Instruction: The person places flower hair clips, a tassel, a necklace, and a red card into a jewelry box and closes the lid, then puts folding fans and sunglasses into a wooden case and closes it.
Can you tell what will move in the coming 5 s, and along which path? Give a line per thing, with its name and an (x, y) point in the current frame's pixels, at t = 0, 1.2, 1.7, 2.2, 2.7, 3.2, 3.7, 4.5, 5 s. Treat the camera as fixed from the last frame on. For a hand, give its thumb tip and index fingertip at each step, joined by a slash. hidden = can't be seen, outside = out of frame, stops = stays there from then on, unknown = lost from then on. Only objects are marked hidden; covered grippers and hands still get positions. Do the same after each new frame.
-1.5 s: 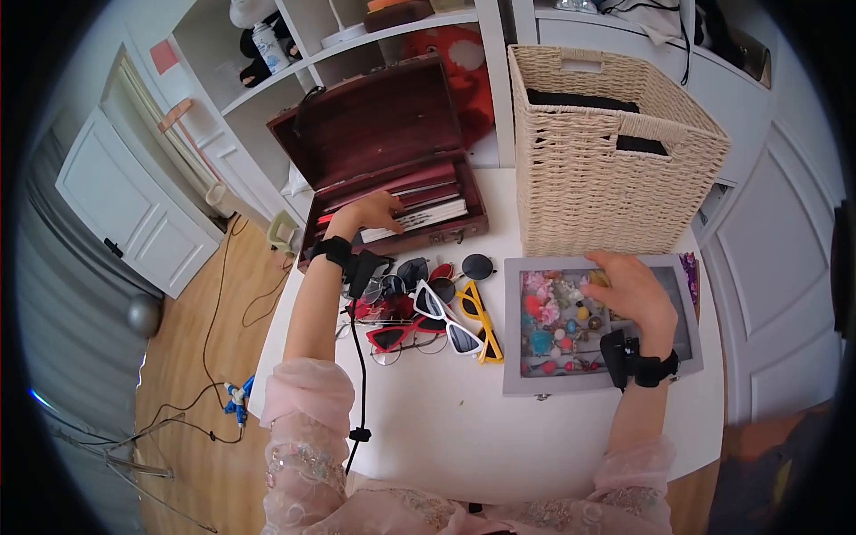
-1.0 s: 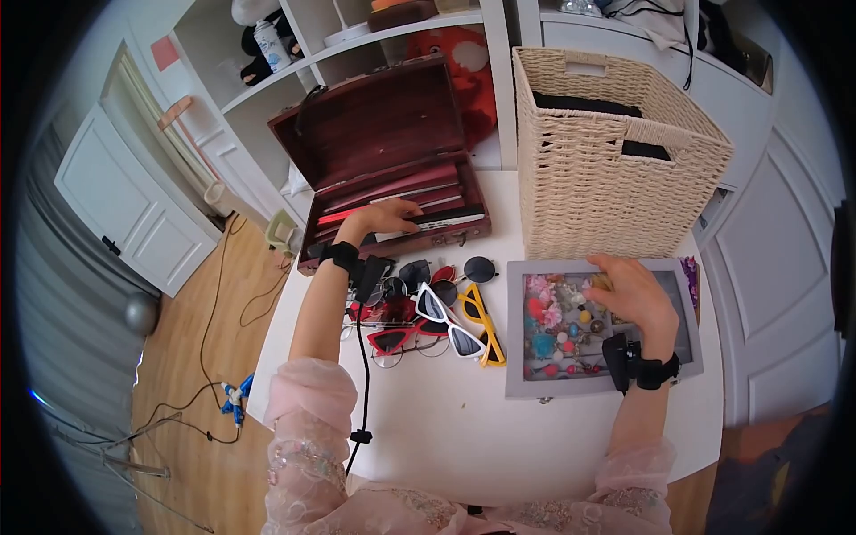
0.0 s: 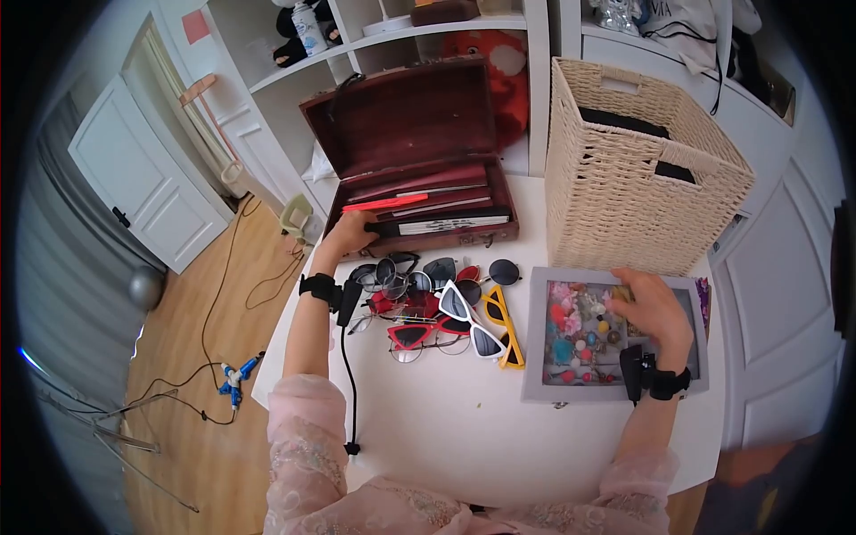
black folding fan with printed white paper: (425, 226) (427, 222) (431, 220) (430, 220) (432, 220) (424, 209) (423, 249) (438, 276) (438, 276)
left hand: (373, 235)/(374, 220) (368, 232)/(371, 220) (376, 239)/(378, 220) (374, 237)/(374, 218) (384, 234)/(386, 213) (372, 216)/(371, 203) (368, 261)/(362, 249) (345, 235)/(354, 228) (353, 237)/(359, 225)

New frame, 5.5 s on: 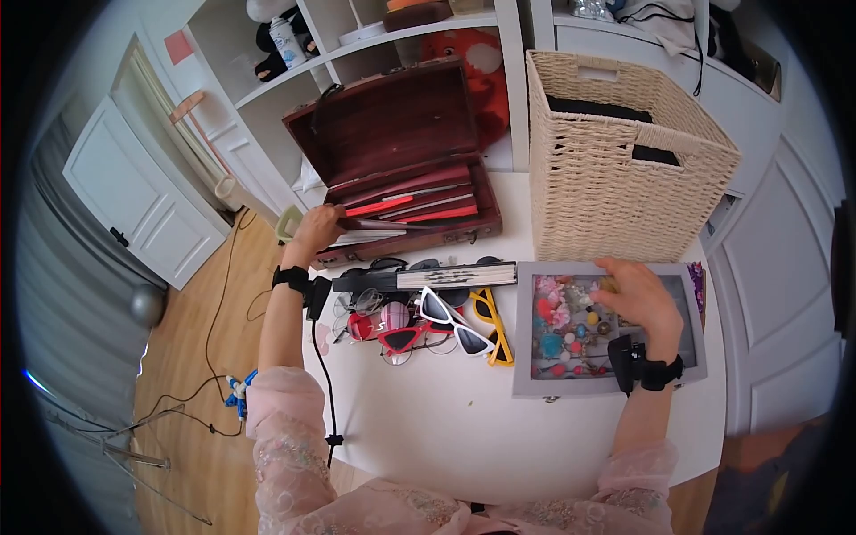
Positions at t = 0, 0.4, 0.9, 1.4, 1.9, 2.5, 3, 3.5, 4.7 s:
left hand: (341, 230)/(342, 216) (346, 243)/(345, 236) (355, 242)/(345, 246) (368, 238)/(360, 243) (375, 237)/(360, 245) (383, 239)/(353, 243) (370, 241)/(352, 229) (376, 241)/(365, 239) (399, 291)/(405, 266)

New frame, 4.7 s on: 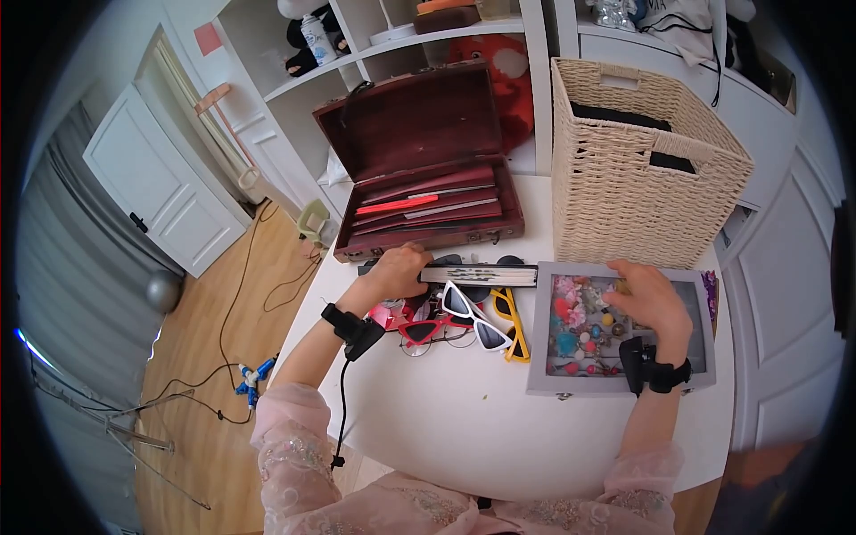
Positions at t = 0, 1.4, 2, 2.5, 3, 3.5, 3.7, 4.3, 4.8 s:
black folding fan with printed white paper: (448, 274) (431, 206) (431, 206) (436, 206) (451, 204) (444, 206) (439, 206) (434, 186) (439, 205)
left hand: (422, 285)/(428, 261) (400, 216)/(400, 205) (401, 218)/(399, 211) (406, 215)/(409, 208) (442, 208)/(443, 206) (443, 214)/(444, 204) (438, 214)/(444, 194) (422, 192)/(432, 173) (430, 206)/(443, 195)

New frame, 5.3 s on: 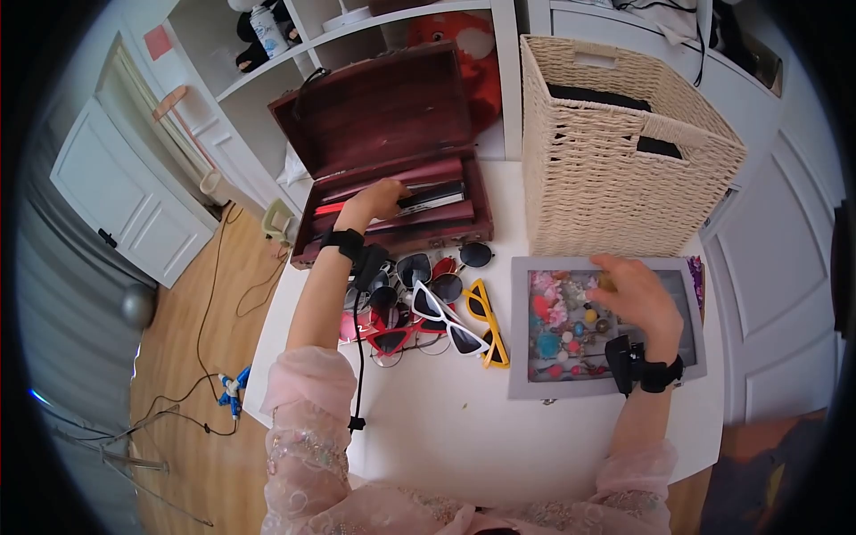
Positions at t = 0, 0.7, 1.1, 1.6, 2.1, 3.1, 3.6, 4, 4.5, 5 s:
black folding fan with printed white paper: (404, 202) (400, 202) (388, 186) (386, 159) (401, 228) (401, 255) stops
left hand: (395, 211)/(408, 194) (396, 210)/(407, 190) (381, 186)/(391, 164) (374, 167)/(385, 140) (398, 228)/(412, 205) (396, 203)/(400, 198) (399, 201)/(394, 184) (397, 205)/(391, 189) (389, 202)/(387, 200) (394, 265)/(390, 246)

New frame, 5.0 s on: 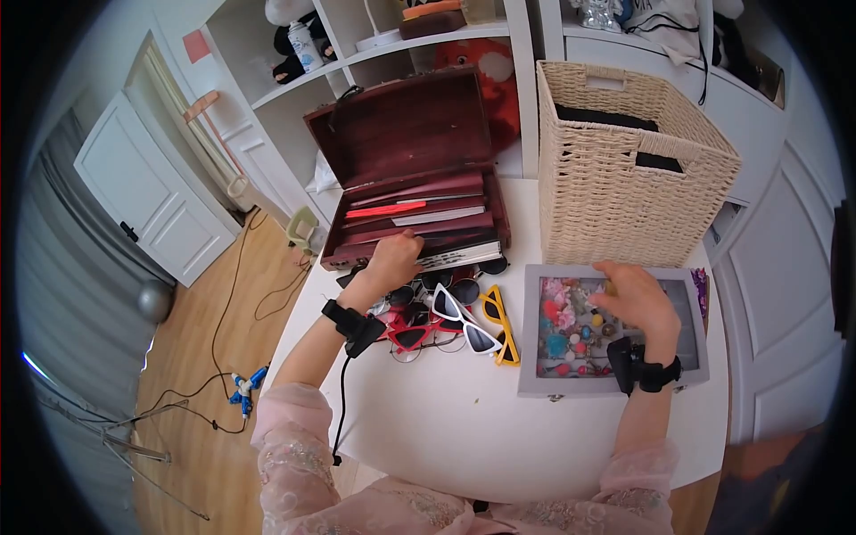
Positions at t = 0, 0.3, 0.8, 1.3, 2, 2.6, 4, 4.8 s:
black folding fan with printed white paper: (424, 261) (426, 259) (426, 257) (431, 249) (426, 207) stops
left hand: (417, 269)/(414, 251) (418, 266)/(418, 247) (422, 267)/(428, 244) (426, 258)/(431, 242) (423, 212)/(427, 197) (416, 209)/(420, 210) (422, 221)/(426, 201) (429, 222)/(434, 209)

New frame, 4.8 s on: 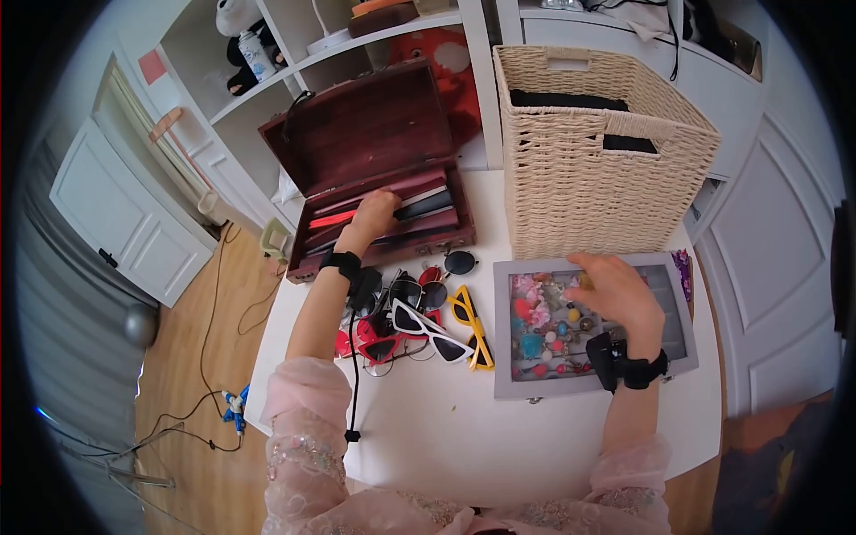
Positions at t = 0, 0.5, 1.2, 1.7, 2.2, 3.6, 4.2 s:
maroon folding fan with white paper: hidden hidden hidden hidden hidden (347, 210) (326, 183)
left hand: (392, 225)/(396, 211) (399, 209)/(402, 207) (359, 221)/(365, 212) (333, 239)/(335, 230) (318, 243)/(325, 241) (262, 245)/(272, 241) (267, 244)/(276, 243)
right hand: (571, 293)/(576, 262) (574, 293)/(578, 261) (572, 294)/(575, 263) (570, 294)/(572, 259) (576, 291)/(579, 258) (390, 212)/(385, 204) (373, 175)/(372, 167)

